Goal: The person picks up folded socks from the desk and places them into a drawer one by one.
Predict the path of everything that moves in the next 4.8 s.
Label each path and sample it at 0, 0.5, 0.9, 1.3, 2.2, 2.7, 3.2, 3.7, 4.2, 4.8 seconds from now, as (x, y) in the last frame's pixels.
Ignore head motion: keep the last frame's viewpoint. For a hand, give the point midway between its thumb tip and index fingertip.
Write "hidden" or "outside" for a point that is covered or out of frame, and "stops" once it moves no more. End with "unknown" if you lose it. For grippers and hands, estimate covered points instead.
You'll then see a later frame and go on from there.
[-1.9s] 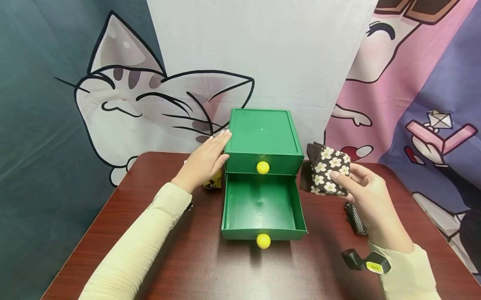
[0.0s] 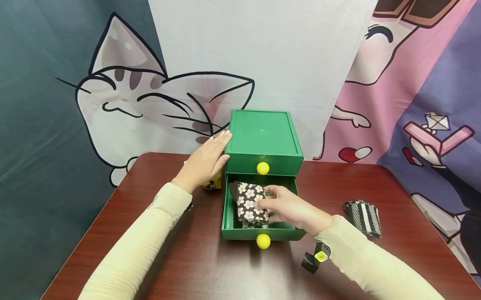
dark floral folded socks: (250, 203) (245, 209) (243, 210) (247, 209) stops
black and white striped folded socks: (363, 218) (363, 218) (363, 218) (363, 218) (363, 218) (363, 218) (363, 217) (363, 217) (359, 215) (354, 205)
right hand: (256, 200) (254, 204) (252, 205) (262, 196) (346, 185) (370, 191) (373, 208) (368, 216) (361, 212) (359, 197)

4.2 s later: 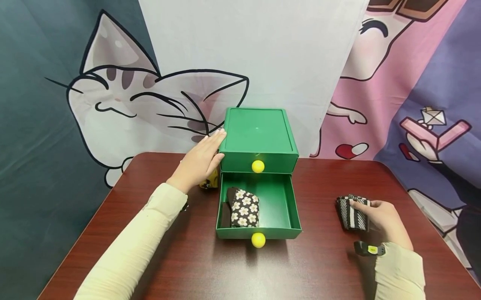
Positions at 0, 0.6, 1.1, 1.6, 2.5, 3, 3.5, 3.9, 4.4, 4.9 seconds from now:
black and white striped folded socks: (353, 212) (348, 203) (341, 196) (332, 193) (289, 203) (272, 204) (264, 206) (267, 207) (271, 208) (269, 205)
right hand: (358, 209) (355, 195) (348, 187) (341, 184) (297, 186) (279, 186) (273, 189) (276, 191) (281, 190) (275, 219)

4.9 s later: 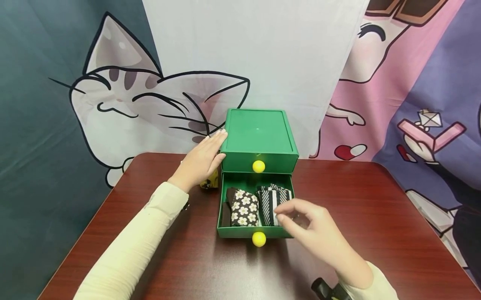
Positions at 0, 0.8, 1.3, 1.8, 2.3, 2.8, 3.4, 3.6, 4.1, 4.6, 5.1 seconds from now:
green drawer with yellow knob: (259, 231) (260, 231) (258, 229) (259, 210) (259, 199) (257, 185) stops
right hand: (276, 217) (256, 253) (255, 249) (255, 228) (255, 214) (253, 196) (252, 192) (255, 191) (295, 172) (295, 159) (292, 156)

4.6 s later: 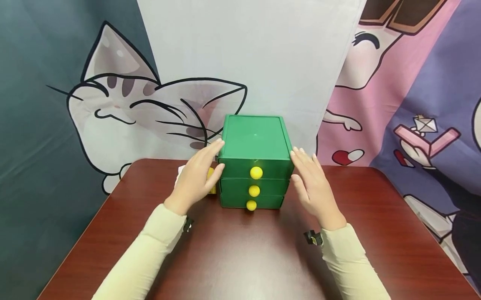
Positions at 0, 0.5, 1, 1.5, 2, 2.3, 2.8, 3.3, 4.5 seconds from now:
green drawer with yellow knob: (252, 202) (252, 202) (252, 202) (253, 201) (253, 203) (254, 212) (254, 230) (256, 236) (255, 239)
left hand: (222, 154) (229, 188) (240, 209) (250, 207) (252, 209) (253, 218) (254, 237) (256, 246) (228, 214)

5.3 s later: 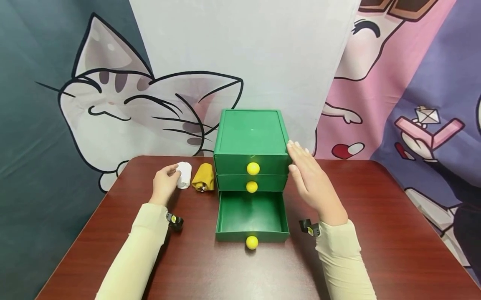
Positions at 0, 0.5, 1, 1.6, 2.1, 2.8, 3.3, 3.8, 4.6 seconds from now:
white folded socks: (183, 175) (183, 175) (183, 175) (183, 175) (185, 173) (203, 188) (229, 199) (256, 209) (268, 211)
left hand: (175, 168) (176, 171) (177, 177) (175, 175) (178, 173) (197, 187) (222, 198) (250, 207) (262, 209)

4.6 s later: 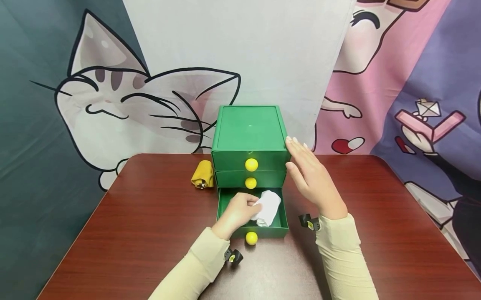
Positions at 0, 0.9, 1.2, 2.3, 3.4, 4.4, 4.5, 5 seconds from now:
left hand: (261, 206) (259, 217) (263, 207) (190, 171) (200, 179) (192, 178) stops

